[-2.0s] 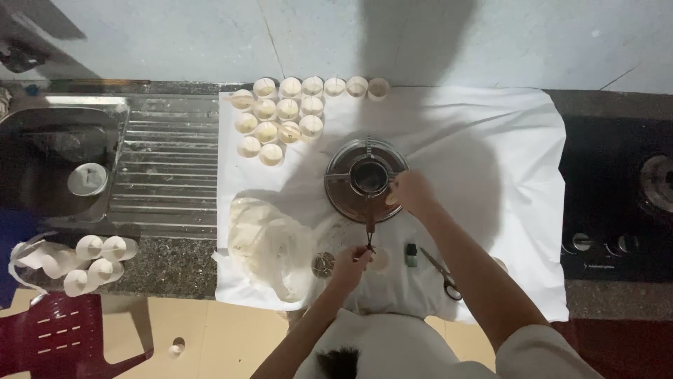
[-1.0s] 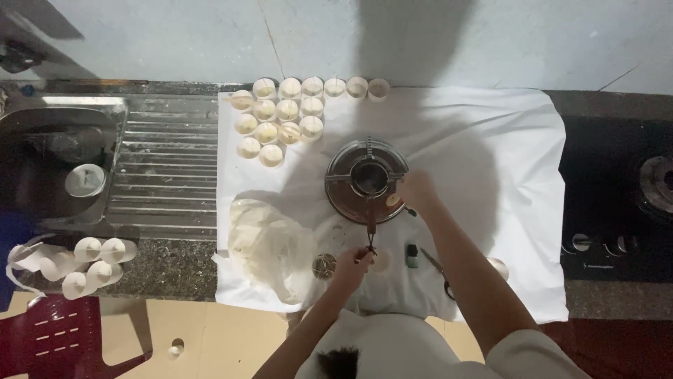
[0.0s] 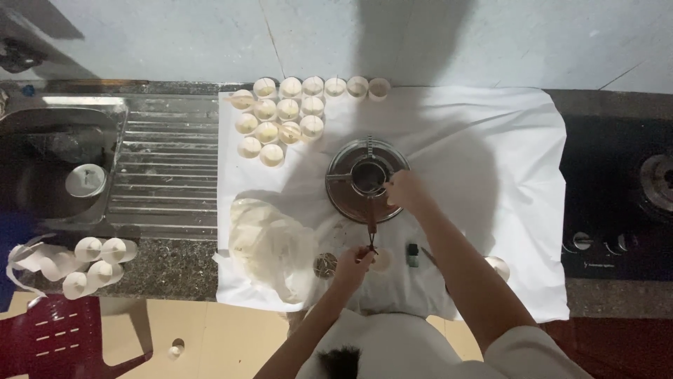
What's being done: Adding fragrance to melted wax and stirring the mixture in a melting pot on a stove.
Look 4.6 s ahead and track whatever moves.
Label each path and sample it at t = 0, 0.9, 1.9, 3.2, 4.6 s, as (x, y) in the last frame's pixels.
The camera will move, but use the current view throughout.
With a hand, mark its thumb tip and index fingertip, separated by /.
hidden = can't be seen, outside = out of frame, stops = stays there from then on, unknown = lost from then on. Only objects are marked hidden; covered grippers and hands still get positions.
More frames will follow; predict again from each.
metal spoon: (381, 182) (378, 177) (385, 184) (436, 242) (419, 254)
small fragrance bottle: (412, 257) (412, 257) (412, 257) (412, 257) (391, 280)
black bottle cap: (412, 249) (412, 249) (412, 249) (412, 249) (398, 279)
left hand: (371, 254)/(371, 252) (370, 254)/(370, 252) (361, 261)/(362, 261) (325, 304)/(336, 311) (401, 289)/(390, 292)
right hand: (388, 184)/(392, 195) (394, 180)/(401, 191) (407, 199)/(405, 196) (426, 269)/(438, 274) (402, 280)/(397, 280)

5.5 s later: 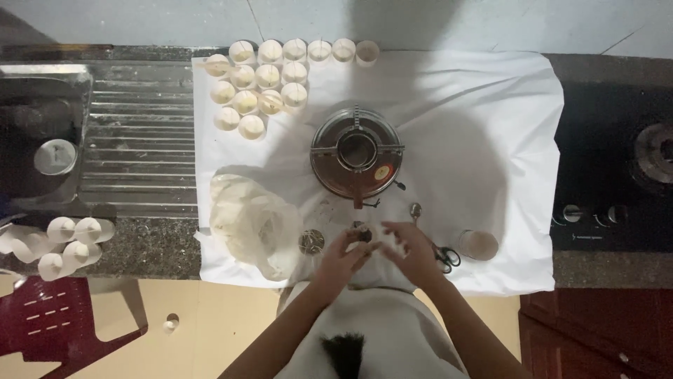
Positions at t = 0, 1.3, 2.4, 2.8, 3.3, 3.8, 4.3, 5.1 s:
small fragrance bottle: (364, 239) (374, 145) (378, 138) (383, 125) (388, 189) (359, 244) (352, 249) (371, 273)
black bottle cap: hidden (400, 235) (400, 235) (400, 235) (400, 235) (400, 235) (401, 235) (377, 269)
left hand: (365, 242)/(366, 233) (273, 334)/(277, 341) (272, 338)/(275, 342) (274, 338)/(275, 339) (289, 292)/(290, 287) (369, 250)/(366, 240) (362, 249)/(360, 242) (374, 277)/(374, 267)
right hand: (382, 245)/(385, 222) (362, 141)/(373, 131) (367, 133)/(374, 131) (378, 127)/(389, 123) (388, 176)/(388, 186) (368, 239)/(364, 259) (407, 244)/(408, 234) (372, 251)/(381, 264)

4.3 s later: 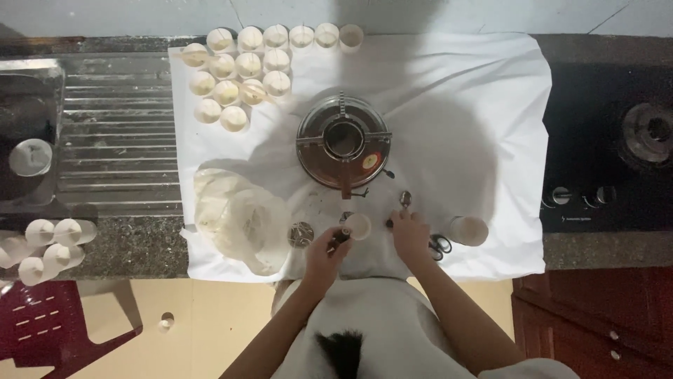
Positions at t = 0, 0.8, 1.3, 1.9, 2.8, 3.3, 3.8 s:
small fragrance bottle: (339, 239) (360, 263) (369, 266) (371, 267) (393, 218) stops
black bottle cap: (390, 223) (366, 258) (377, 266) (376, 266) (393, 214) stops
left hand: (349, 239)/(348, 232) (363, 267)/(363, 256) (370, 268)/(370, 259) (377, 272)/(374, 263) (308, 254)/(308, 253) (299, 245)/(297, 242) (294, 258)/(293, 255)
right hand: (397, 232)/(397, 222) (360, 241)/(370, 253) (383, 269)/(378, 252) (372, 248)/(383, 273) (388, 211)/(401, 219) (382, 227)/(397, 230) (341, 246)/(340, 254)

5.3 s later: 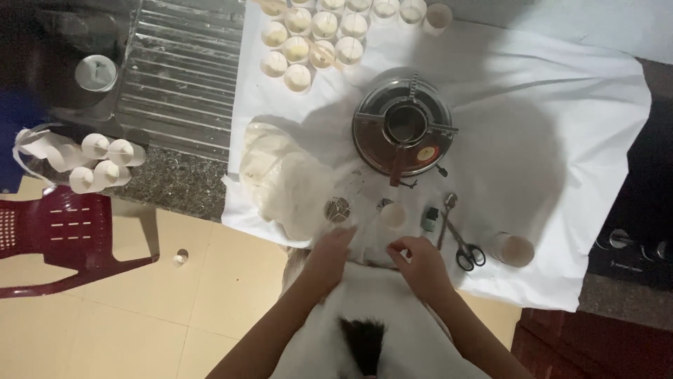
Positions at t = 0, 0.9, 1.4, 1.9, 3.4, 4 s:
white sticker backing strip: (228, 182) (230, 208) (367, 226) (571, 209) (545, 207) (586, 234)
left hand: (348, 249)/(355, 231) (243, 221)/(245, 220) (406, 272)/(417, 227) (491, 255)/(458, 280) (514, 250)/(505, 253) (531, 268)/(536, 271)
right hand: (389, 251)/(391, 248) (405, 251)/(399, 260) (433, 268)/(530, 233) (491, 222)/(517, 265) (554, 281)/outside outside/(662, 334)

